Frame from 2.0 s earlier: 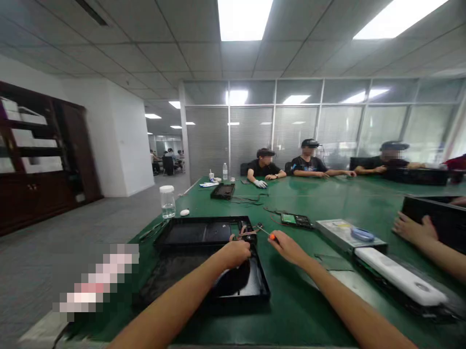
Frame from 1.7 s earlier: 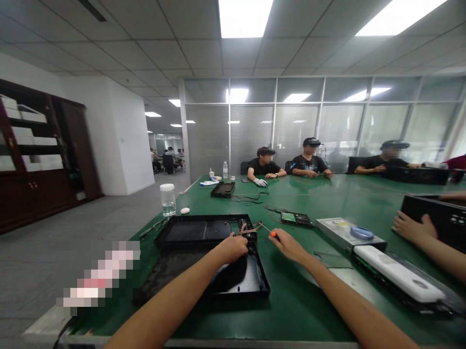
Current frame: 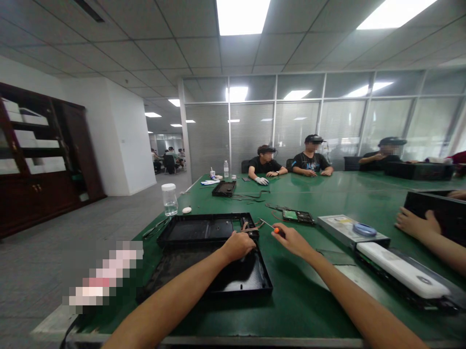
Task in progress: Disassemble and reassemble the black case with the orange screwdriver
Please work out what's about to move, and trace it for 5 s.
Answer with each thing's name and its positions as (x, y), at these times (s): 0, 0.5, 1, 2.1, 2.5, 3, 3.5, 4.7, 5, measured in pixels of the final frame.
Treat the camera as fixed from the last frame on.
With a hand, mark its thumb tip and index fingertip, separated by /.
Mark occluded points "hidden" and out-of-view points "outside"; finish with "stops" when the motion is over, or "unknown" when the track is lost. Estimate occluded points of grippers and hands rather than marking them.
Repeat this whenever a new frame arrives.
orange and black screwdriver: (276, 230) (277, 230) (274, 222) (276, 233) (276, 233) (273, 233) (272, 237) (258, 229) (282, 220)
left hand: (253, 249)/(253, 250) (254, 249)/(255, 249) (254, 250)/(255, 252) (256, 249)/(256, 251) (253, 247)/(255, 249) (253, 249)/(255, 250) (255, 249)/(255, 249) (251, 251)/(257, 236) (251, 248)/(259, 239)
right hand: (274, 235)/(272, 229) (275, 234)/(276, 238) (280, 236)/(278, 226) (286, 219)/(284, 226) (286, 218)/(284, 225) (283, 222)/(283, 227) (280, 225)/(281, 232) (258, 216)/(266, 223) (295, 217)/(292, 225)

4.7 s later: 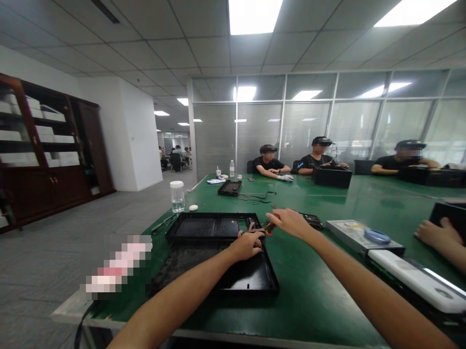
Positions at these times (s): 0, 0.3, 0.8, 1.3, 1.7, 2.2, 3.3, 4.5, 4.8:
orange and black screwdriver: (269, 230) (292, 223) (291, 231) (301, 328) (278, 286) hidden (278, 243) (270, 242) (279, 238)
black case half with gold connector: (215, 268) (215, 268) (215, 268) (228, 278) (223, 261) (233, 228) stops
black case half with ribbon cables: (214, 227) (214, 227) (214, 227) (216, 228) (215, 220) (218, 252) (214, 271) stops
left hand: (260, 252)/(266, 236) (261, 248)/(268, 240) (262, 253)/(269, 251) (228, 244)/(231, 239) (225, 234)/(225, 229) (227, 283)/(226, 275) (234, 248)/(243, 236) (252, 242)/(254, 243) (261, 246)/(264, 248)
right hand: (269, 216)/(277, 224) (306, 220)/(302, 227) (280, 235)/(282, 242) (299, 316)/(298, 320) (282, 288)/(278, 287) unknown

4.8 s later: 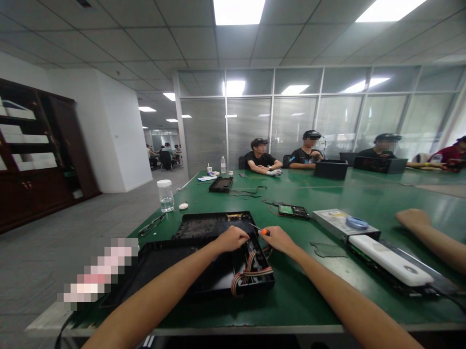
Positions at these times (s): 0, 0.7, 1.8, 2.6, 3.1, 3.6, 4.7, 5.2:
orange and black screwdriver: (264, 232) (266, 230) (265, 232) (262, 231) (249, 227) (246, 227) (259, 214) (270, 208)
left hand: (246, 240)/(250, 242) (246, 242)/(250, 241) (246, 244)/(249, 243) (245, 244)/(249, 243) (243, 244)/(246, 244) (241, 245)/(244, 245) (224, 247)/(225, 247) (230, 239)/(227, 242)
right hand: (259, 233)/(264, 241) (262, 232)/(267, 238) (272, 220)/(273, 227) (268, 220)/(271, 228) (243, 214)/(253, 217) (240, 215)/(253, 215) (267, 227)/(268, 219) (276, 215)/(270, 217)

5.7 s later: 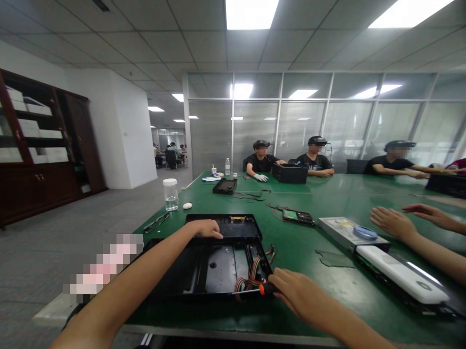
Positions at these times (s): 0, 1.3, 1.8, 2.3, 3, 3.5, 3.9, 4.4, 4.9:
orange and black screwdriver: (263, 289) (258, 263) (259, 233) (271, 222) (269, 223) (270, 222) (272, 219) stops
black case half with gold connector: (221, 227) (221, 216) (209, 265) (208, 266) stops
black case half with ribbon cables: (202, 269) (207, 253) (211, 226) stops
left hand: (223, 238)/(216, 239) (223, 232)/(225, 229) (212, 299)/(212, 298) (253, 253)/(256, 252) (254, 247)/(250, 249) stops
right hand: (280, 293)/(270, 288) (270, 273)/(266, 266) (270, 239)/(264, 229) (275, 231)/(272, 225) (274, 231)/(270, 225) (275, 230)/(272, 224) stops

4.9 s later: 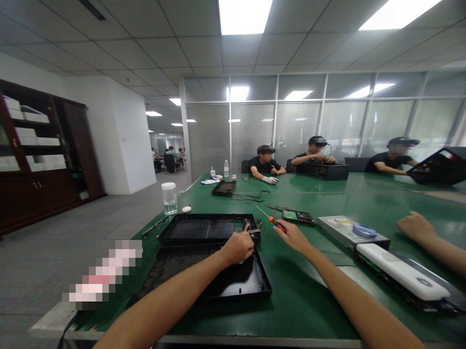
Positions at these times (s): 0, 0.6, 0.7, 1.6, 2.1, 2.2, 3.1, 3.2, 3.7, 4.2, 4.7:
orange and black screwdriver: (271, 219) (278, 210) (274, 209) (268, 236) (266, 237) (266, 238) (268, 237) (267, 237) (261, 236) (255, 232) (257, 233)
left hand: (253, 250)/(250, 250) (252, 252)/(253, 253) (251, 252)/(257, 247) (252, 253)/(255, 241) (252, 253)/(255, 249) stops
right hand: (275, 229)/(272, 225) (279, 223)/(279, 215) (280, 223)/(277, 218) (275, 228)/(275, 228) (273, 230)/(274, 231) (272, 231)/(273, 231) (275, 228)/(275, 229) (274, 229)/(275, 229) (265, 223)/(263, 222) (252, 218)/(262, 219) (256, 220)/(264, 220)

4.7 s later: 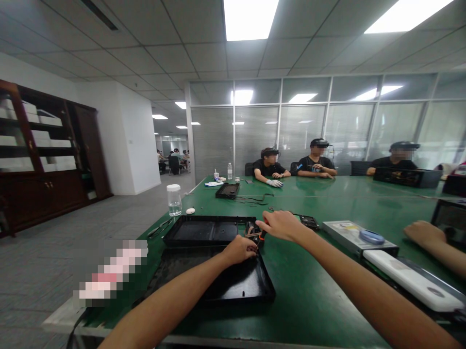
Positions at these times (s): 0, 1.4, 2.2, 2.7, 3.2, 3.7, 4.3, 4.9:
orange and black screwdriver: (261, 237) (271, 307) (256, 246) (287, 239) (288, 228) (270, 240) (277, 233) (267, 242)
black case half with gold connector: (210, 275) (213, 272) (222, 244) (225, 230) stops
black case half with ribbon cables: (213, 232) (214, 230) (210, 222) (212, 265) (210, 276) (212, 279) (210, 267) (209, 274)
left hand: (256, 256)/(257, 254) (234, 245)/(234, 234) (221, 244)/(217, 239) (212, 305)/(207, 296) (207, 317)/(201, 309) (207, 319)/(201, 312) (227, 259)/(223, 249) (230, 251)/(235, 246)
right hand: (260, 223)/(268, 223) (276, 302)/(270, 296) (259, 251)/(258, 244) (292, 240)/(283, 234) (283, 231)/(283, 235) (267, 247)/(266, 251) (274, 240)/(280, 250) (268, 247)/(268, 252)

